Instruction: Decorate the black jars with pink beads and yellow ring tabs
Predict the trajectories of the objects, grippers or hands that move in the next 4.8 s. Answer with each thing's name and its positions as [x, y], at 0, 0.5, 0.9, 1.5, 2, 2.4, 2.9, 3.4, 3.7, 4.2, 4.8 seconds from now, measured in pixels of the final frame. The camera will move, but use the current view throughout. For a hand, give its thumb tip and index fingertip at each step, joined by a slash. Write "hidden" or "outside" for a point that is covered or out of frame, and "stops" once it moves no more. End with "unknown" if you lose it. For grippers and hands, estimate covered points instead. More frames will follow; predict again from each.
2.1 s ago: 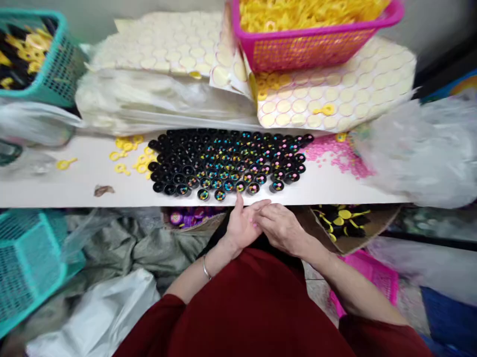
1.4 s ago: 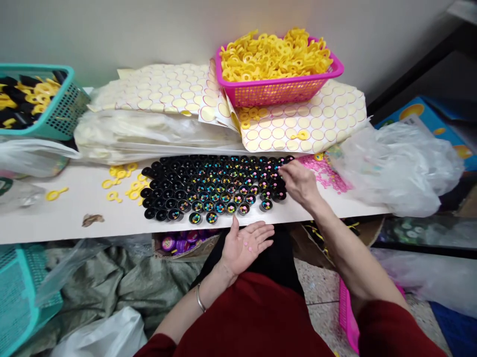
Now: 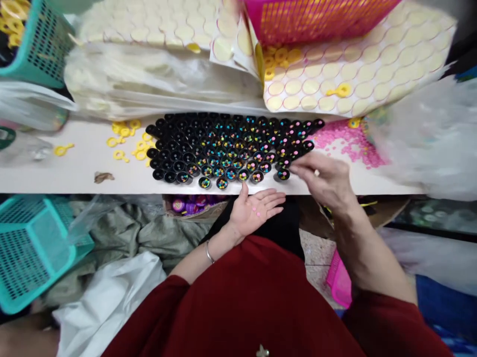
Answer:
right hand: [292, 166]/[287, 169] [266, 219]/[259, 219] [282, 177]/[275, 178] [285, 122]/[283, 128] [285, 123]/[284, 126] [292, 117]/[289, 121] [287, 121]/[285, 125] [286, 122]/[284, 128] [287, 122]/[284, 127] [277, 173]/[270, 177] [259, 211]/[252, 210]

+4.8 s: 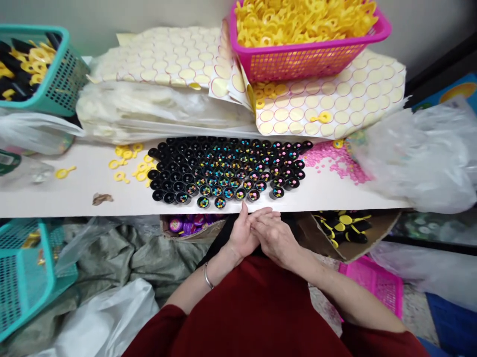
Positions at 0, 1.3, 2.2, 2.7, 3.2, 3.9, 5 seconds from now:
small handful of pink beads: hidden hidden [322, 160] [329, 161] [283, 226] [247, 241] [229, 236]
left hand: [243, 202]/[273, 210] [251, 207]/[271, 214] [255, 208]/[275, 217] [260, 209]/[279, 218] [281, 207]/[292, 211] [240, 216]/[263, 217] [220, 213]/[239, 219]
right hand: [258, 229]/[251, 227] [272, 151]/[270, 152] [312, 149]/[314, 150] [326, 143]/[332, 156] [283, 219]/[280, 218] [251, 240]/[244, 239] [259, 210]/[257, 213]

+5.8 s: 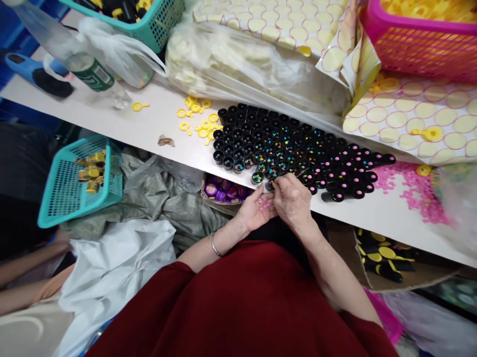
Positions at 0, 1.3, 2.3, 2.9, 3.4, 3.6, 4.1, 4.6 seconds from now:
small handful of pink beads: [264, 206] hidden [270, 210] [272, 211] [275, 213] [275, 212] [273, 213] [270, 213]
right hand: [276, 182]/[272, 187] [273, 205]/[271, 206] [290, 178]/[286, 182] [287, 198]/[281, 200] [279, 207]/[273, 208] [282, 206]/[276, 208] [282, 208]/[274, 207] [275, 208]/[270, 206]

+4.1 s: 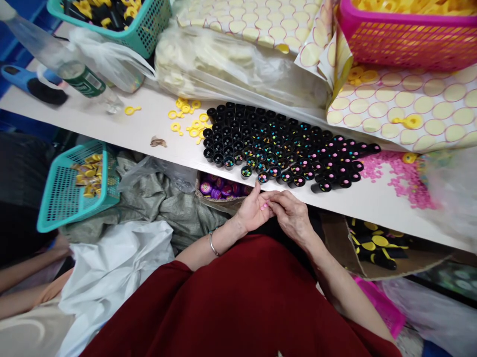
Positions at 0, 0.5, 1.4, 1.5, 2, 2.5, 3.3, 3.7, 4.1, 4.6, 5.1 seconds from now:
right hand: [271, 200]/[265, 200] [265, 201]/[261, 200] [285, 162]/[285, 168] [285, 161]/[286, 167] [285, 161]/[284, 167] [288, 163]/[283, 168] [286, 187]/[279, 188] [271, 207]/[264, 204] [270, 208]/[261, 205] [267, 206]/[263, 208] [298, 152]/[294, 157]

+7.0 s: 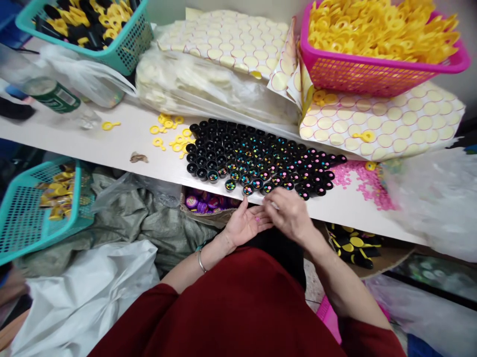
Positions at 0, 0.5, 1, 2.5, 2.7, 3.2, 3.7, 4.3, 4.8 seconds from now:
left hand: [246, 198]/[268, 207] [252, 204]/[272, 212] [252, 202]/[272, 212] [245, 198]/[273, 210] [245, 198]/[274, 210] [250, 201]/[277, 214] stops
right hand: [265, 201]/[263, 204] [280, 162]/[280, 168] [282, 162]/[281, 169] [265, 229]/[257, 225] [266, 230]/[257, 225] [288, 199]/[279, 199] [288, 155]/[285, 160] [288, 155]/[287, 162] [293, 157]/[289, 159]

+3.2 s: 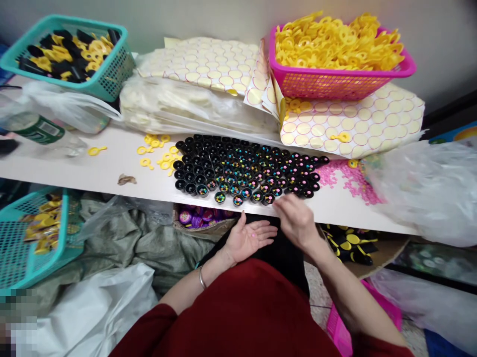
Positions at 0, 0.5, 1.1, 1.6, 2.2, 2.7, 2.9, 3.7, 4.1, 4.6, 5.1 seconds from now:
right hand: [277, 205]/[269, 206] [274, 162]/[272, 167] [273, 162]/[273, 168] [277, 163]/[274, 165] [266, 168]/[266, 172] [271, 171]/[271, 178] [265, 219]/[259, 222] [261, 235]/[252, 233] [266, 217]/[262, 220] [273, 161]/[272, 165] [274, 163]/[272, 167]

